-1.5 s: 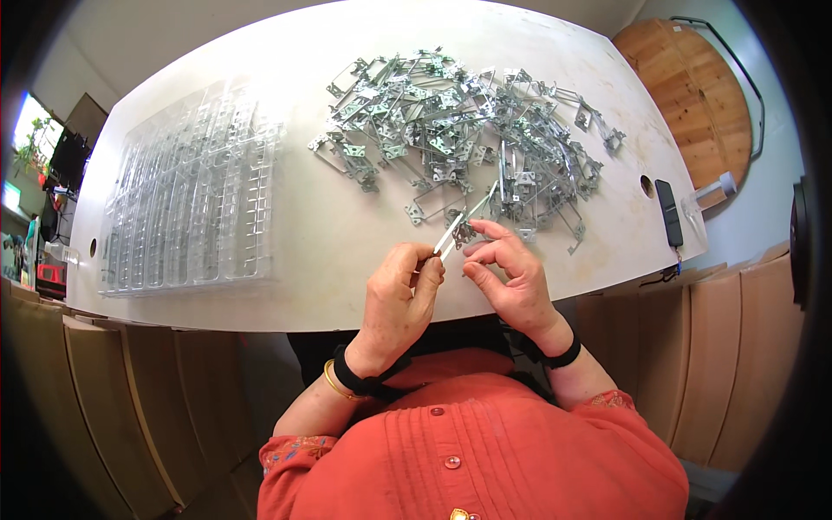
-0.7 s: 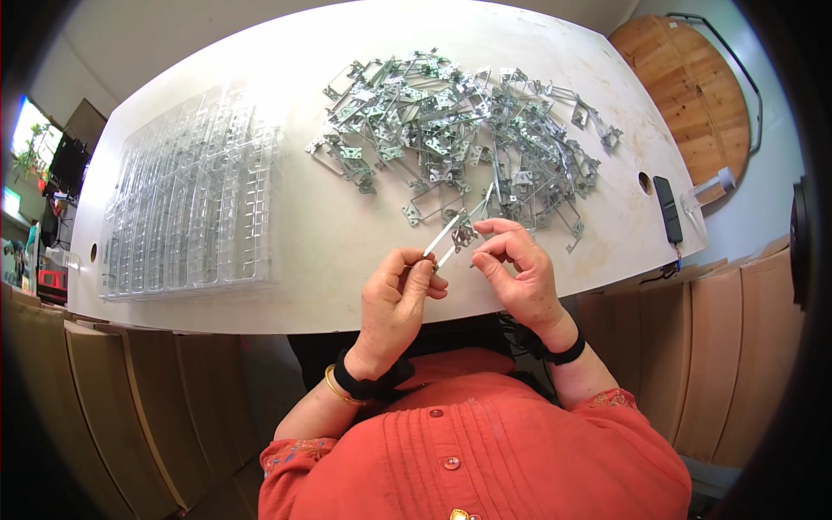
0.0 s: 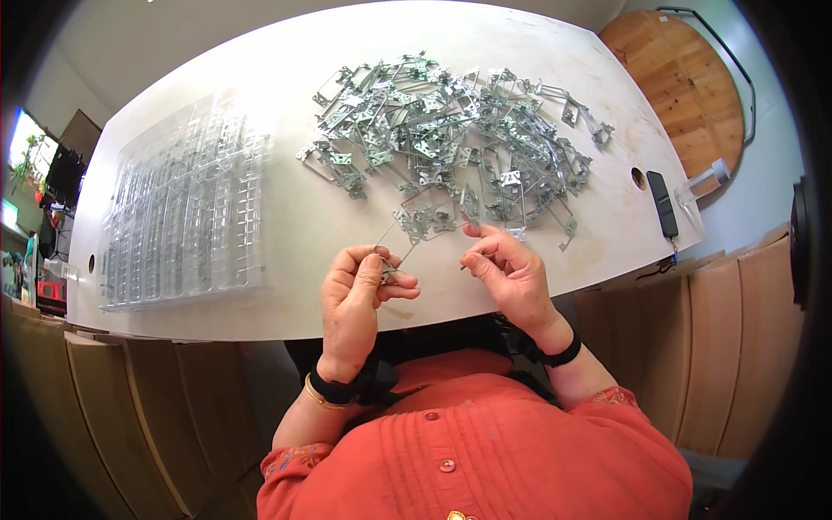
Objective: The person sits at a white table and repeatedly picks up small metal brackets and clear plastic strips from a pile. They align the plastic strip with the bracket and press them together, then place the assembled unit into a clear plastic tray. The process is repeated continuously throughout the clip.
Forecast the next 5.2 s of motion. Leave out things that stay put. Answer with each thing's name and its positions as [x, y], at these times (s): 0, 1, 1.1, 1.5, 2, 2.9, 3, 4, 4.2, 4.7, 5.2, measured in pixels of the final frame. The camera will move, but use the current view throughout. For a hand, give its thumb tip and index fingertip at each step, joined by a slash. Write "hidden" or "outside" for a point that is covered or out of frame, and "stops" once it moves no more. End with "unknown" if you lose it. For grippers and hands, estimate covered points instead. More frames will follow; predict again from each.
metal frame bracket: [398, 247] [424, 257] [431, 255] [433, 255] [445, 255] [449, 255] [449, 257] [389, 230] stops
metal frame bracket: hidden hidden hidden hidden hidden hidden hidden [473, 223] [470, 226] [458, 237] [440, 243]
metal frame bracket: [454, 218] [469, 232] [474, 228] [473, 231] [485, 234] [493, 232] [494, 233] [488, 257] [489, 262] [463, 281] [452, 283]
small metal pin tool: [467, 264] [491, 243] [492, 243] [493, 241] [499, 243] [509, 246] [511, 247] [502, 264] [499, 268] hidden hidden
left hand: [370, 254]/[386, 254] [401, 275]/[411, 273] [411, 279]/[416, 276] [417, 283]/[417, 280] [426, 279]/[427, 273] [427, 282]/[430, 276] [427, 282]/[431, 275] [372, 244]/[371, 238] [371, 242]/[357, 225] [474, 253]/[455, 231] [433, 255]/[420, 272]
right hand: [469, 261]/[470, 258] [500, 234]/[491, 236] [502, 235]/[493, 236] [502, 232]/[492, 234] [509, 234]/[500, 237] [518, 236]/[512, 238] [520, 235]/[515, 237] [505, 256]/[502, 262] [502, 261]/[500, 267] [459, 307]/[462, 300] [448, 311]/[455, 305]

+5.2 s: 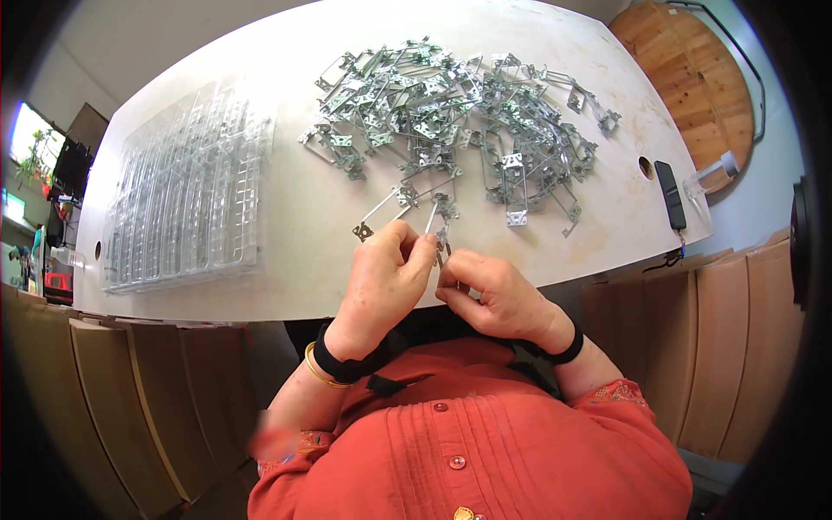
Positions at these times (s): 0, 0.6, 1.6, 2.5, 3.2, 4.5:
metal frame bracket: [437, 225] [431, 211] [425, 215] [425, 212] [423, 213] [352, 189]
metal frame bracket: [449, 266] [447, 248] [444, 242] [447, 242] [448, 240] [466, 206]
left hand: [429, 237]/[417, 255] [429, 244]/[417, 259] [406, 230]/[414, 246] [416, 245]/[414, 255] [413, 247]/[411, 259] [342, 224]/[341, 228]
right hand: [444, 295]/[451, 289] [450, 280]/[452, 278] [454, 256]/[460, 254] [453, 265]/[461, 261] [458, 260]/[462, 258] [476, 228]/[483, 230]

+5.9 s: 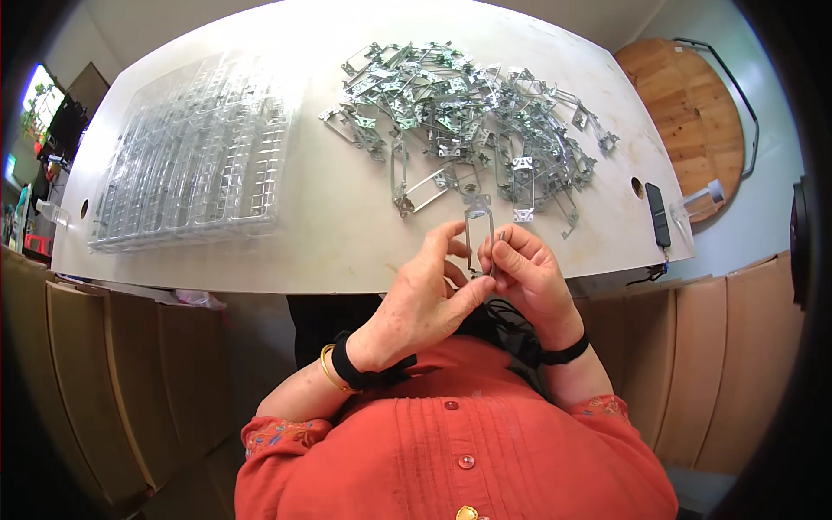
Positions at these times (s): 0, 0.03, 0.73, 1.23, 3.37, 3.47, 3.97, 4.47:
metal frame bracket: [480, 239] [481, 240] [453, 265] [426, 242] hidden [424, 251] stops
small metal pin tool: [501, 240] [501, 242] [494, 254] [482, 231] [471, 236] stops
left hand: [486, 280]/[457, 222] [485, 280]/[456, 221] [440, 246]/[433, 219] [412, 245]/[400, 217] unknown
right hand: [502, 240]/[490, 252] [503, 241]/[491, 253] [497, 236]/[486, 246] [485, 226]/[475, 220] [470, 238]/[471, 229] stops

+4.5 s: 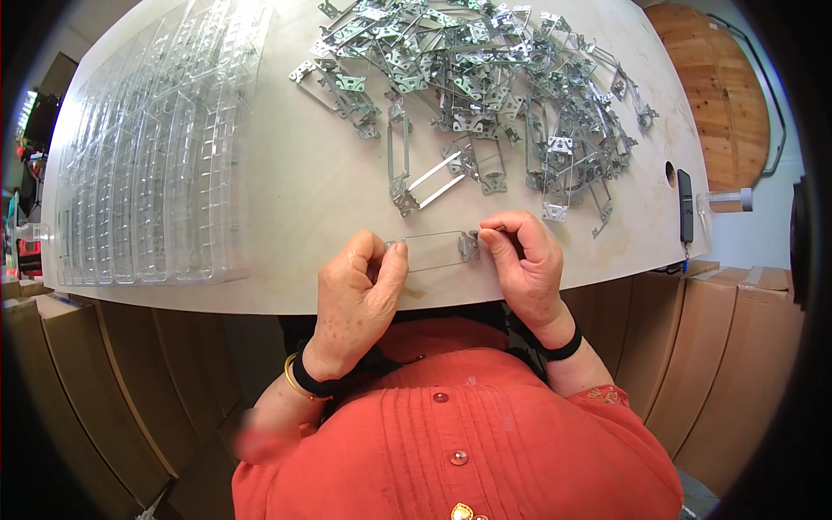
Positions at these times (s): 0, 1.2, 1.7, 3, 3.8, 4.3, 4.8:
metal frame bracket: [432, 251] [427, 246] [426, 246] [427, 245] [454, 274] [478, 237] [477, 252]
small metal pin tool: [494, 230] [493, 243] [492, 247] [488, 245] hidden hidden hidden
left hand: [399, 245]/[384, 272] [394, 242]/[377, 270] [392, 241]/[377, 267] [394, 241]/[380, 268] [442, 246]/[428, 247] [470, 256]/[456, 220] [471, 284]/[460, 238]
right hand: [484, 232]/[490, 227] [488, 245]/[489, 238] [478, 249]/[485, 243] [488, 241]/[496, 238] [474, 268]/[478, 267] [495, 248]/[494, 254] [499, 256]/[498, 258]

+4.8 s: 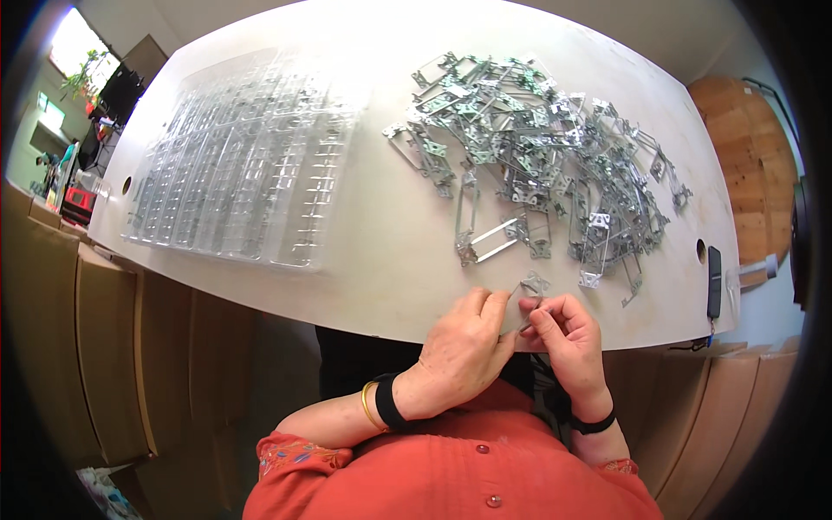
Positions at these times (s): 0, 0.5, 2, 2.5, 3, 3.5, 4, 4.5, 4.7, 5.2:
left hand: [509, 335]/[505, 293] [500, 339]/[505, 293] [478, 328]/[494, 290] [480, 327]/[498, 288] [480, 328]/[497, 289] [479, 329]/[496, 288] [480, 328]/[496, 288] [480, 328]/[496, 288] [479, 328]/[497, 290] [483, 334]/[503, 297]
right hand: [536, 313]/[535, 316] [531, 308]/[529, 310] [553, 294]/[558, 284] [556, 297]/[559, 289] [551, 299]/[556, 293] [551, 299]/[554, 290] [550, 299]/[555, 292] [549, 300]/[555, 294] [551, 300]/[555, 293] [551, 294]/[558, 287]

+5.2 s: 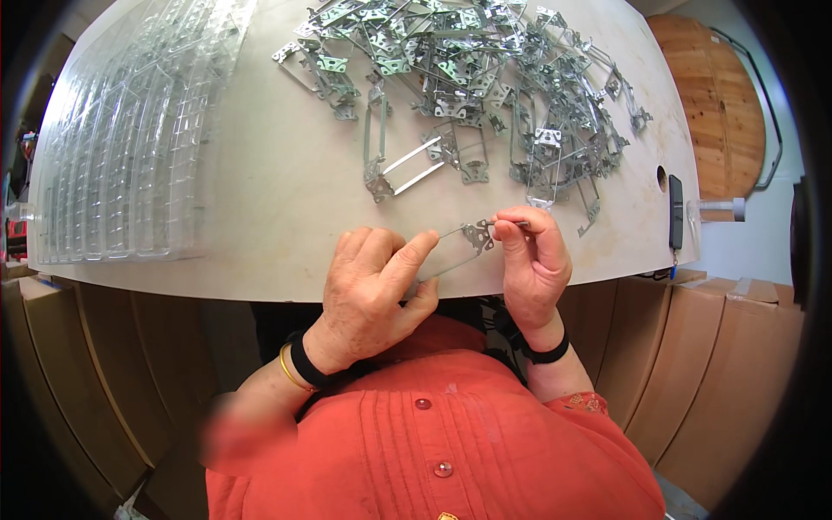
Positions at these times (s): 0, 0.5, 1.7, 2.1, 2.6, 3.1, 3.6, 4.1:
metal frame bracket: [449, 253] [448, 253] [447, 252] [448, 252] [442, 245] [428, 246] [425, 240] [391, 247]
left hand: [417, 279]/[434, 235] [422, 279]/[436, 236] [420, 280]/[435, 236] [420, 279]/[435, 236] [414, 273]/[431, 228] [371, 249]/[370, 203] [372, 249]/[381, 239] [323, 246]/[342, 226]

